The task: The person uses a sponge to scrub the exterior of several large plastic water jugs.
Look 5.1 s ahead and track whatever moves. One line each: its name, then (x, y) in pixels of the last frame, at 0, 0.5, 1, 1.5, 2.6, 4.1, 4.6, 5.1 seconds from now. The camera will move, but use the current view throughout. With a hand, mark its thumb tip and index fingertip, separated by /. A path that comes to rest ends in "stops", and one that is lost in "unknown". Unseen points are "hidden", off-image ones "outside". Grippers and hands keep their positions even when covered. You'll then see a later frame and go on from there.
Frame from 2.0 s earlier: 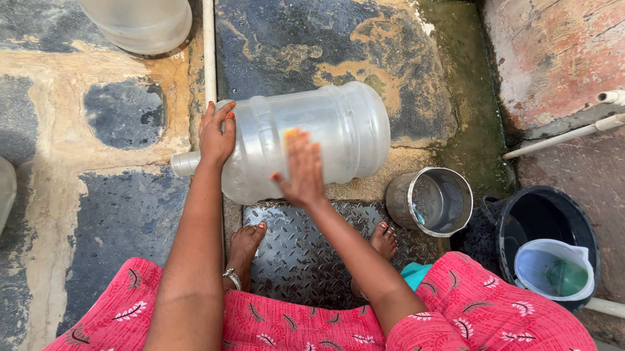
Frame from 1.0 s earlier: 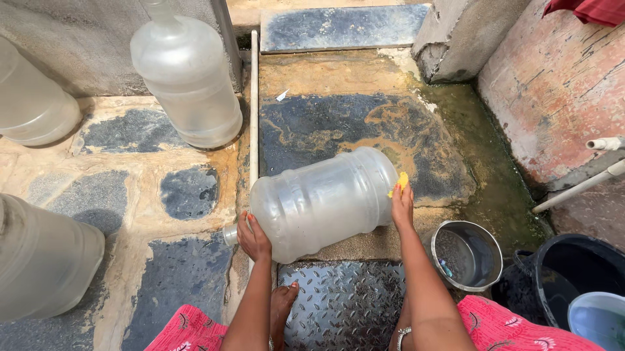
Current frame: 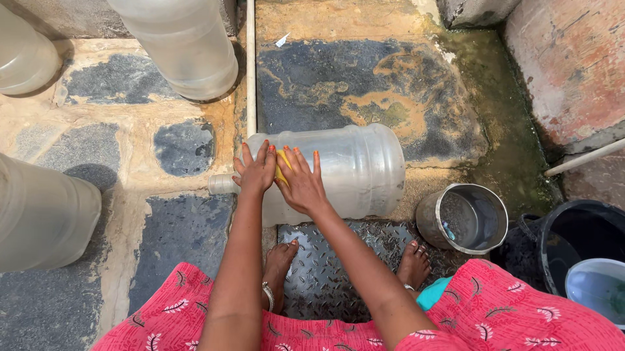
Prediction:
yellow sponge: (282, 166) (320, 159) (377, 163) (406, 163) (285, 167) (380, 137) (274, 166) (407, 152)
left hand: (274, 152)/(267, 143) (272, 143)/(268, 140) (273, 153)/(262, 138) (267, 164)/(238, 150) (268, 149)/(250, 138) (271, 150)/(256, 138) (269, 150)/(256, 140) (235, 154)/(244, 165)
right hand: (281, 177)/(285, 151) (301, 171)/(319, 149) (358, 180)/(374, 155) (385, 156)/(406, 164) (270, 204)/(284, 171) (386, 147)/(380, 139) (269, 188)/(275, 159) (406, 159)/(409, 151)

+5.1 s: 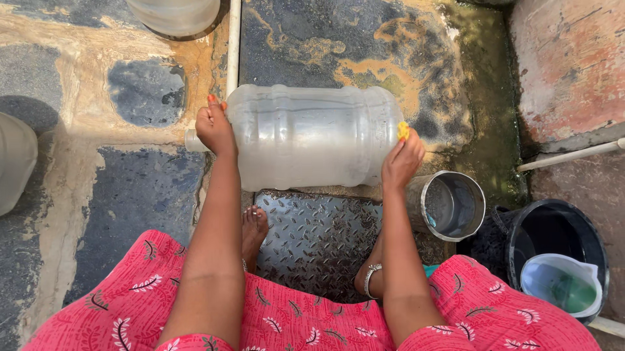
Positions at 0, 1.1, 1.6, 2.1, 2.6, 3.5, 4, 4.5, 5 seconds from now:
large clear plastic water jug: (311, 137) (322, 144) (320, 145) (322, 145) (324, 142) (322, 144) (328, 144) (324, 148) (319, 144)
yellow sponge: (402, 131) (287, 114) (269, 155) (368, 139) (267, 100) (419, 133) (276, 134) (400, 124) (388, 136)
left hand: (210, 101)/(219, 116) (256, 108)/(239, 94) (255, 105)/(239, 93) (256, 106)/(240, 94) (255, 104)/(241, 92) (252, 123)/(230, 114) (269, 116)/(236, 104) (268, 114)/(234, 102) (264, 110)/(234, 99)
right hand: (400, 138)/(405, 129) (296, 129)/(293, 114) (284, 164)/(282, 153) (356, 148)/(359, 144) (268, 119)/(263, 103) (410, 127)/(409, 139) (261, 164)/(271, 132) (352, 135)/(388, 115) (351, 156)/(378, 128)

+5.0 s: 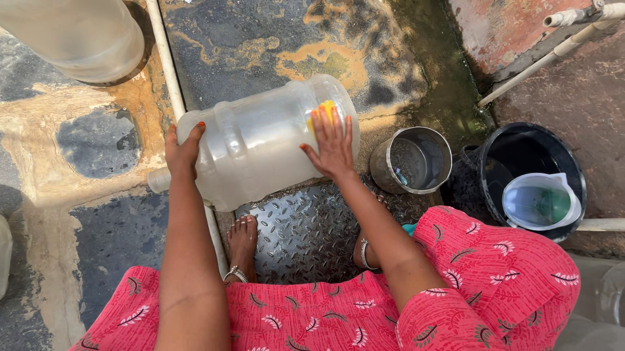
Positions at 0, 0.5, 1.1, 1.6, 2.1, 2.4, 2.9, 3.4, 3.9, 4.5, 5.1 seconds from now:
large clear plastic water jug: (266, 142) (268, 137) (274, 138) (273, 143) (270, 137) (271, 136) (274, 136) (275, 132) (274, 131) (274, 133) (264, 106)
yellow sponge: (324, 114) (355, 100) (226, 153) (325, 102) (322, 101) (322, 100) (325, 97) (259, 141) (226, 145) (368, 135) (367, 173)
left hand: (202, 127)/(174, 126) (186, 147)/(172, 142) (201, 131)/(180, 137) (396, 185)/(400, 185) (402, 273)/(404, 266) (392, 287)/(395, 276) (229, 101)/(208, 86) (215, 128)/(208, 112) (209, 125)/(212, 112) (185, 127)/(171, 124) (88, 101)/(86, 103)
right hand: (297, 144)/(312, 110) (331, 101)/(352, 108) (226, 193)/(228, 145) (300, 123)/(322, 92) (297, 126)/(317, 94) (298, 126)/(318, 95) (298, 117)/(323, 90) (254, 176)/(255, 143) (227, 191)/(224, 149) (369, 126)/(371, 131) (417, 78)/(375, 89)

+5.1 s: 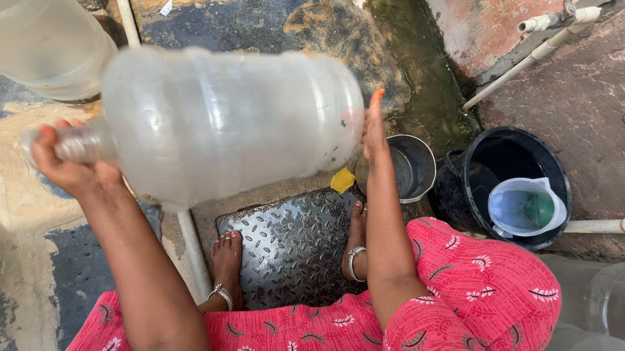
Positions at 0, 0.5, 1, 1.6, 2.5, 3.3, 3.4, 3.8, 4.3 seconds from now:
large clear plastic water jug: (229, 125) (198, 70) (221, 118) (193, 120) (185, 164) (190, 161) (193, 163) (230, 213) (175, 160)
left hand: (48, 131)/(47, 133) outside outside outside (118, 148)/(65, 99) (182, 141)/(196, 94) (233, 187)/(207, 108) (249, 182)/(197, 137) (18, 289)/outside
right hand: (379, 90)/(344, 101) (388, 85)/(355, 80) (407, 90)/(375, 65) (415, 95)/(389, 63) (352, 105)/(310, 125) (211, 176)/(232, 128) (214, 173)/(235, 128) (184, 213)/(190, 134) (357, 97)/(327, 96)

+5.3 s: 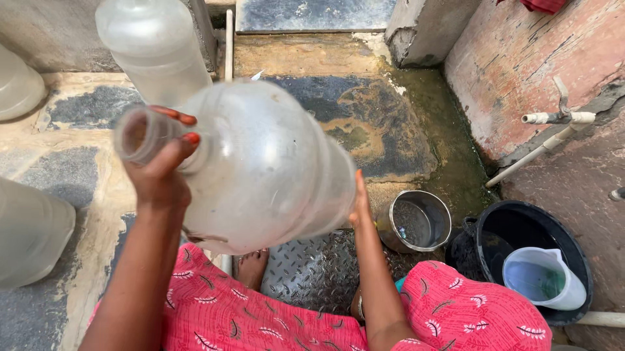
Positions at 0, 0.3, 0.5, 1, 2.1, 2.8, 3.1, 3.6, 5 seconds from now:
large clear plastic water jug: (259, 166) (284, 126) (274, 180) (270, 114) (242, 144) (216, 147) (248, 153) (248, 166) (266, 157)
left hand: (179, 143)/(158, 115) (131, 156)/(118, 126) (196, 119)/(181, 107) (129, 113)/(98, 86) (170, 153)/(150, 133) (152, 154)/(126, 124) (170, 131)/(145, 108) (126, 186)/(106, 156) (183, 139)/(159, 115)
right hand: (367, 165)/(359, 166) (412, 141)/(406, 128) (359, 169)/(348, 173) (420, 138)/(393, 123) (405, 154)/(388, 145) (412, 146)/(366, 144) (365, 157)/(354, 159) (424, 153)/(408, 139) (368, 166)/(350, 167)

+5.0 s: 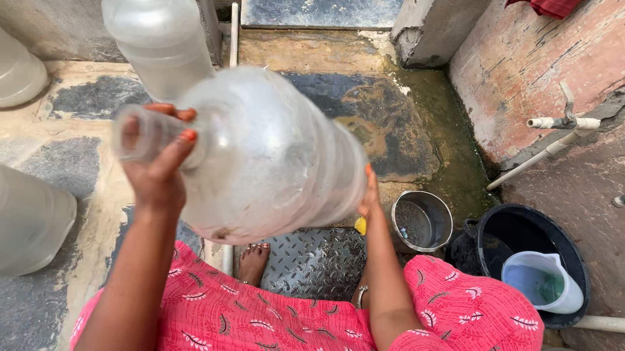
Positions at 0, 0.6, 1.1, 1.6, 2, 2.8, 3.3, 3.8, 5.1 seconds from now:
large clear plastic water jug: (269, 158) (253, 156) (279, 165) (249, 155) (265, 180) (245, 165) (259, 188) (260, 80) (341, 88)
left hand: (185, 139)/(162, 114) (145, 149)/(134, 127) (152, 188)/(135, 150) (127, 173)/(110, 129) (190, 118)/(175, 106) (163, 141)/(144, 122) (149, 106)/(131, 108) (104, 102)/(127, 106) (90, 74)/(113, 82)
right hand: (372, 169)/(353, 169) (378, 160)/(369, 154) (416, 144)/(398, 129) (411, 152)/(362, 152) (347, 176)/(331, 178) (367, 165)/(355, 161) (350, 171)/(348, 172) (434, 152)/(494, 36) (575, 138)/(548, 100)

